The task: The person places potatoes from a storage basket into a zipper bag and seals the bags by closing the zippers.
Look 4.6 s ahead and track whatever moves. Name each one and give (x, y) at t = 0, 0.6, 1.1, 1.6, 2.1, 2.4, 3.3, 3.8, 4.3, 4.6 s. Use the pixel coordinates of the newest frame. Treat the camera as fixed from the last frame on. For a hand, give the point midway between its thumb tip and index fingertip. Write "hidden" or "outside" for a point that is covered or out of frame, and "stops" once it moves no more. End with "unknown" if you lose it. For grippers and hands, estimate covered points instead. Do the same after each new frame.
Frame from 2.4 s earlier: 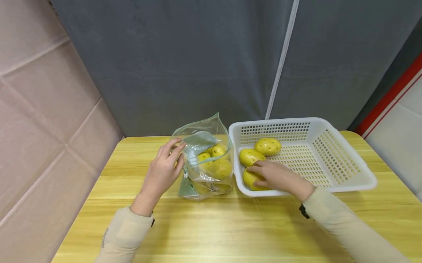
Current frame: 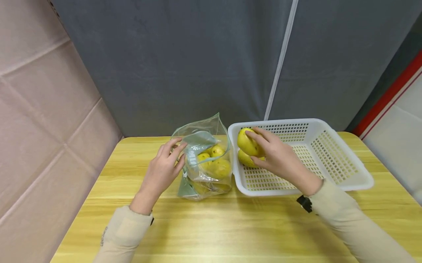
yellow potato: (250, 142) (247, 124) (234, 124) (215, 131) (207, 137) (209, 140) (210, 152) (211, 152) (210, 152) hidden
right hand: (250, 146) (249, 129) (235, 131) (216, 140) (207, 145) (207, 146) (216, 152) (227, 155) (230, 149) unknown

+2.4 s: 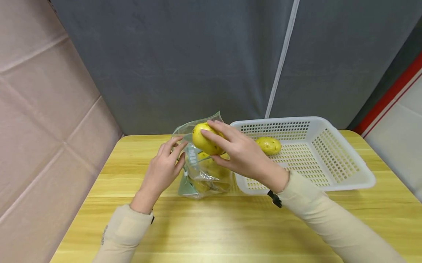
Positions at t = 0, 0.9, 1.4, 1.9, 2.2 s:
yellow potato: (209, 139) (211, 150) (211, 151) (210, 150) hidden
right hand: (207, 145) (216, 151) (227, 154) (231, 147) unknown

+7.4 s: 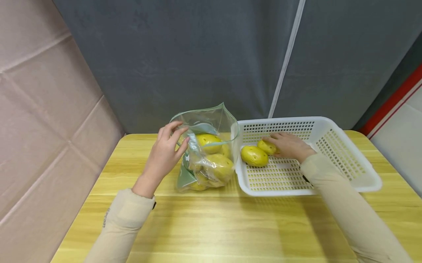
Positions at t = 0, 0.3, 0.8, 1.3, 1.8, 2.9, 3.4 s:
yellow potato: hidden (269, 148) (271, 149) (272, 148) (271, 141) (269, 112) hidden

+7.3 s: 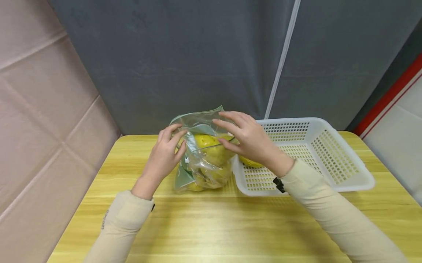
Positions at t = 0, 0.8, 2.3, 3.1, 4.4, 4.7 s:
right hand: (216, 130) (245, 116) (247, 139) (247, 151) (249, 159) (250, 160)

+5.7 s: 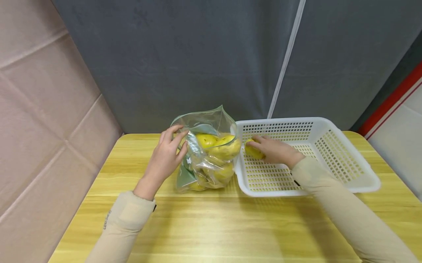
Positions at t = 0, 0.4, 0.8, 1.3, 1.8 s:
yellow potato: (255, 149) (255, 144) (255, 137) (259, 126) (261, 114)
right hand: (256, 152) (257, 146) (257, 139) (260, 130) (261, 120)

